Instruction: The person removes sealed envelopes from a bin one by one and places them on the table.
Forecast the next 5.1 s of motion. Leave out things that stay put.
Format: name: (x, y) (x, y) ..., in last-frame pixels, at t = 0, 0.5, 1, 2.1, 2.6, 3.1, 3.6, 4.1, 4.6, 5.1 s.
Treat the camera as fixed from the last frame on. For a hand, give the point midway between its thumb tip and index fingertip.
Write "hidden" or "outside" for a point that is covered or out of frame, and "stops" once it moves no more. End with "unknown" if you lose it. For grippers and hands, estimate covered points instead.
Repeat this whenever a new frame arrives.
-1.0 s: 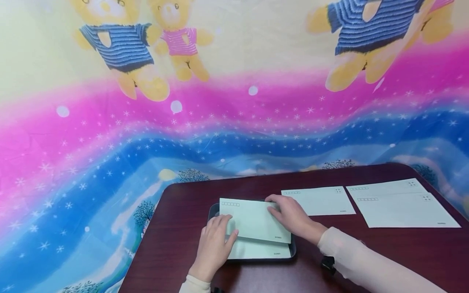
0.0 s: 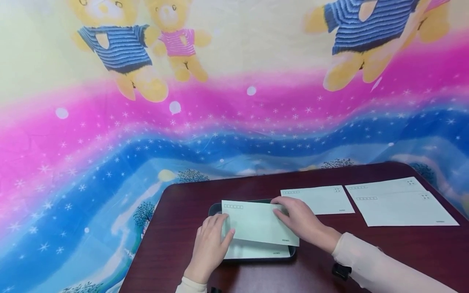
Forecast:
pale green envelope: (259, 222) (264, 221) (272, 222) (288, 221) (296, 223) (303, 224) (312, 226) (322, 226) (330, 226) (340, 225)
left hand: (234, 223) (235, 224) (237, 225) (247, 231) (251, 234) (258, 239) (262, 241) (266, 242) (271, 244) (276, 244)
right hand: (274, 209) (279, 207) (287, 206) (304, 207) (314, 208) (320, 208) (328, 208) (339, 208) (348, 207) (357, 207)

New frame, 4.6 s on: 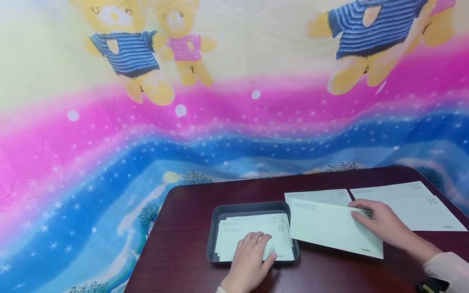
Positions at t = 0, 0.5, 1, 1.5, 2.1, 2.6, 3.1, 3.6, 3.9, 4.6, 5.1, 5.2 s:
pale green envelope: (335, 229) (344, 229) (346, 232) (341, 232) (339, 228) (335, 226) (333, 223) stops
left hand: (275, 246) (280, 247) (283, 247) (284, 246) (286, 242) (285, 238) (285, 236) (285, 235) (285, 235) (282, 234) (277, 233) (276, 233)
right hand: (352, 210) (362, 210) (360, 216) (357, 216) (352, 213) (346, 210) (345, 208) (342, 208) (341, 209) (336, 206) (325, 208) (322, 209)

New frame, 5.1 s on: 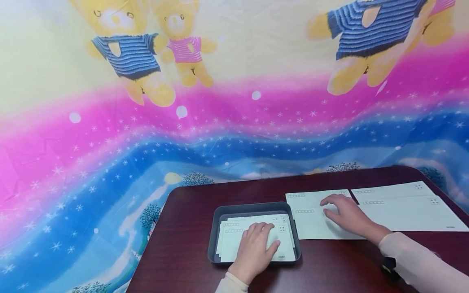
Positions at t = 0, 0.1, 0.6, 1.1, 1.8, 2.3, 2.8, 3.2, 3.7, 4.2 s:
right hand: (326, 209) (323, 209) (311, 217) (300, 225) (286, 233) (274, 240) (273, 243) (271, 239) (271, 226) (270, 221)

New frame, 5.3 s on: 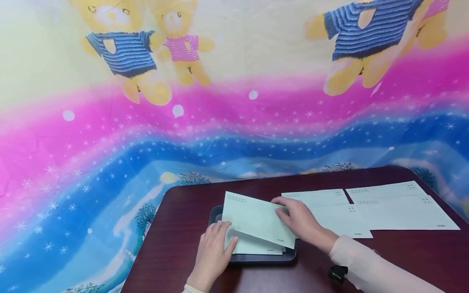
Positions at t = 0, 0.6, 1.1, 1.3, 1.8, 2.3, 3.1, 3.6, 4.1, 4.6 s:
pale green envelope: (259, 219) (271, 219) (279, 220) (282, 221) (290, 222) (301, 225) (317, 229) (327, 230) (337, 231) (344, 233)
left hand: (236, 231) (241, 233) (246, 234) (248, 236) (253, 238) (259, 239) (267, 242) (270, 242) (278, 242) (283, 244)
right hand: (276, 208) (288, 207) (296, 208) (300, 209) (309, 210) (320, 212) (337, 216) (349, 216) (359, 218) (365, 220)

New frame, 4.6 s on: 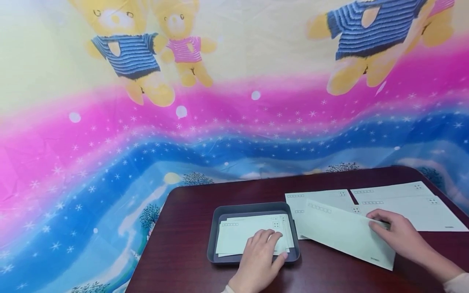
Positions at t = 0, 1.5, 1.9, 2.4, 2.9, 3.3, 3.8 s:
pale green envelope: (349, 234) (376, 240) (382, 240) (390, 240) (397, 239) (404, 238) (413, 235)
left hand: (286, 245) (297, 247) (305, 252) (310, 252) (315, 254) (319, 257) (323, 258)
right hand: (370, 221) (393, 225) (398, 224) (405, 223) (411, 221) (419, 220) (429, 217)

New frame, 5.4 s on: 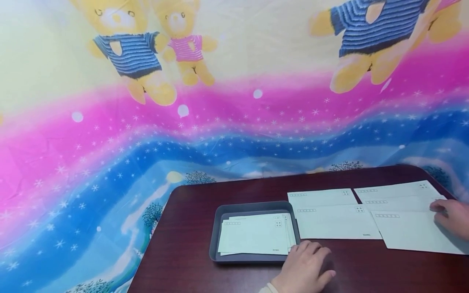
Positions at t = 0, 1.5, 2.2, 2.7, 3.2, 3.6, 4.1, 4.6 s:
left hand: (336, 263) (314, 244) (305, 244) (296, 242) (289, 241) (282, 243) (272, 243) (264, 242)
right hand: (441, 212) (384, 212) (368, 218) (355, 222) (344, 226) (335, 230) (323, 237) (311, 238)

